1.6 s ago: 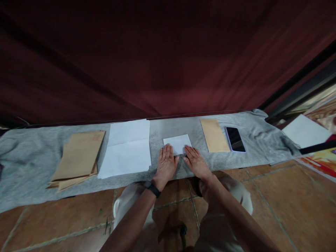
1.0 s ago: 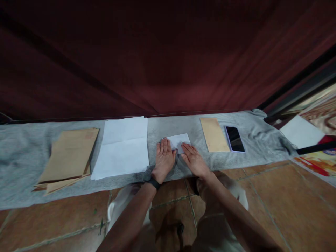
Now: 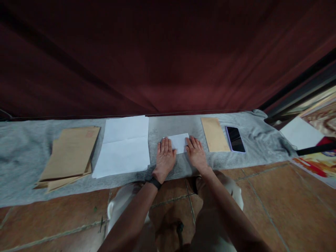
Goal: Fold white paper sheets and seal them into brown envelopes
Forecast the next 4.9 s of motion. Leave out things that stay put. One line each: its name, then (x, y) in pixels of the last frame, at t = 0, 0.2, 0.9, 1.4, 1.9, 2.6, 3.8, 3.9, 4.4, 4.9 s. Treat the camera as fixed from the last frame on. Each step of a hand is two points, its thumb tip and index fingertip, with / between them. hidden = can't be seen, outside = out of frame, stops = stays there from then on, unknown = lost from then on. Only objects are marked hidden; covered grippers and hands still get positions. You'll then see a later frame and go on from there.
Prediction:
folded white paper: (177, 144) (177, 144) (177, 143) (177, 144) (177, 144) (178, 145) (180, 143) (180, 141) (180, 138) (179, 144)
left hand: (175, 151)/(170, 140) (175, 151)/(170, 140) (175, 151)/(173, 142) (173, 151)/(170, 141) (169, 152)/(167, 142) (167, 151)/(167, 140) (172, 148)/(175, 143) (168, 145)/(171, 142) (169, 146)/(169, 146) (174, 152)/(171, 153)
right hand: (187, 147)/(187, 139) (191, 148)/(191, 140) (180, 155)/(177, 146) (188, 151)/(186, 142) (190, 148)/(191, 144) (189, 147)/(190, 148) (190, 145)/(185, 142) (191, 143)/(187, 142) (193, 141)/(191, 139) (191, 146)/(189, 142)

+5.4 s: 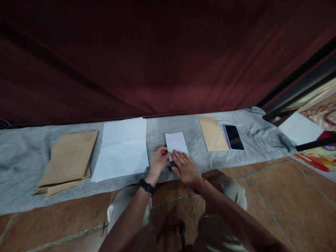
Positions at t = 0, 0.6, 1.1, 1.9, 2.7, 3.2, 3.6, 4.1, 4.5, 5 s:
left hand: (172, 153)/(169, 150) (172, 152)/(169, 149) (173, 152)/(168, 152) (167, 149)/(162, 148) (166, 154)/(164, 148) (176, 164)/(179, 153) (181, 169)/(179, 156) (179, 169)/(174, 154) (171, 162)/(168, 152) (165, 153)/(165, 145)
right hand: (173, 168)/(171, 155) (182, 165)/(182, 152) (189, 149)/(191, 144) (190, 149)/(188, 147) (174, 167)/(171, 155) (180, 169)/(176, 157) (184, 170)/(179, 159) (188, 170)/(185, 159) (189, 169)/(187, 157) (182, 161)/(181, 153)

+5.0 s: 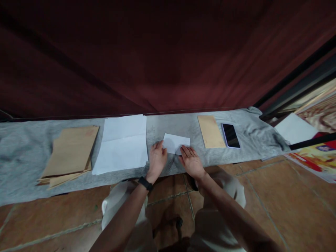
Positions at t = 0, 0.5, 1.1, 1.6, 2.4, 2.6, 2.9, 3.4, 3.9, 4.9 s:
folded white paper: (176, 144) (176, 144) (183, 136) (178, 140) (179, 139) (180, 141) stops
left hand: (164, 149)/(165, 141) (168, 147)/(168, 142) (167, 141)/(164, 136) (172, 145)/(171, 148) (169, 142)/(167, 138) (170, 144)/(170, 141) (169, 143)/(170, 139) (165, 140)/(166, 135) (166, 144)/(170, 138) (184, 164)/(179, 149)
right hand: (180, 157)/(180, 149) (179, 156)/(177, 148) (189, 140)/(187, 143) (185, 142)/(184, 143) (181, 145)/(181, 145) (185, 143)/(185, 143) (188, 143)/(191, 144) (188, 144)/(189, 147) (189, 147)/(187, 150) (191, 146)/(191, 150)

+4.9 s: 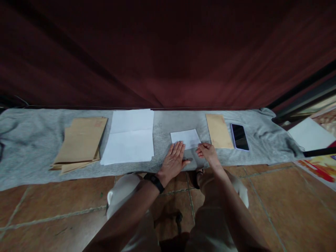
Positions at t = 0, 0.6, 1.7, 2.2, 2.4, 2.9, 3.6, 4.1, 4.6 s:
left hand: (189, 162)/(185, 146) (189, 164)/(184, 147) (181, 162)/(176, 148) (178, 149)/(176, 138) (178, 146)/(175, 136) (157, 143)/(153, 132) (86, 152)/(64, 151) (82, 154)/(62, 149) unknown
right hand: (197, 145)/(198, 149) (202, 145)/(202, 142) (194, 150)/(195, 141) (184, 151)/(183, 142) (185, 149)/(184, 141) stops

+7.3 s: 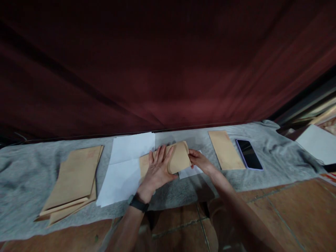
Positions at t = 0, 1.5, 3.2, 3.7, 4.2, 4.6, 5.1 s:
brown envelope: (165, 160) (166, 163) (174, 169) (178, 172) (169, 168) (161, 164) (157, 164)
left hand: (175, 175)/(172, 148) (176, 173)/(177, 149) (183, 181)/(192, 160) (180, 182)/(193, 164) (173, 175)/(184, 156) (166, 171)/(170, 150) (162, 174)/(164, 149)

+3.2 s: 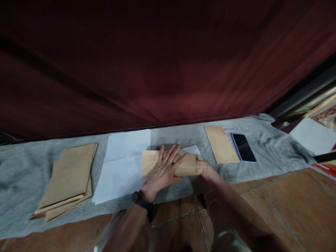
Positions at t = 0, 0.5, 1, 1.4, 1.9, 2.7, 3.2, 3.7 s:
folded white paper: (190, 152) (190, 152) (190, 152) (189, 159) (188, 159) (196, 146) (195, 153) (195, 150)
brown envelope: (169, 164) (173, 167) (164, 163) (157, 160) (153, 160) (155, 160) (154, 158) (155, 156)
left hand: (178, 175)/(187, 155) (176, 176)/(188, 158) (168, 171)/(179, 151) (161, 167)/(165, 145) (158, 170)/(159, 145) (161, 172)/(160, 145) (161, 168)/(163, 145) (163, 165)/(163, 143)

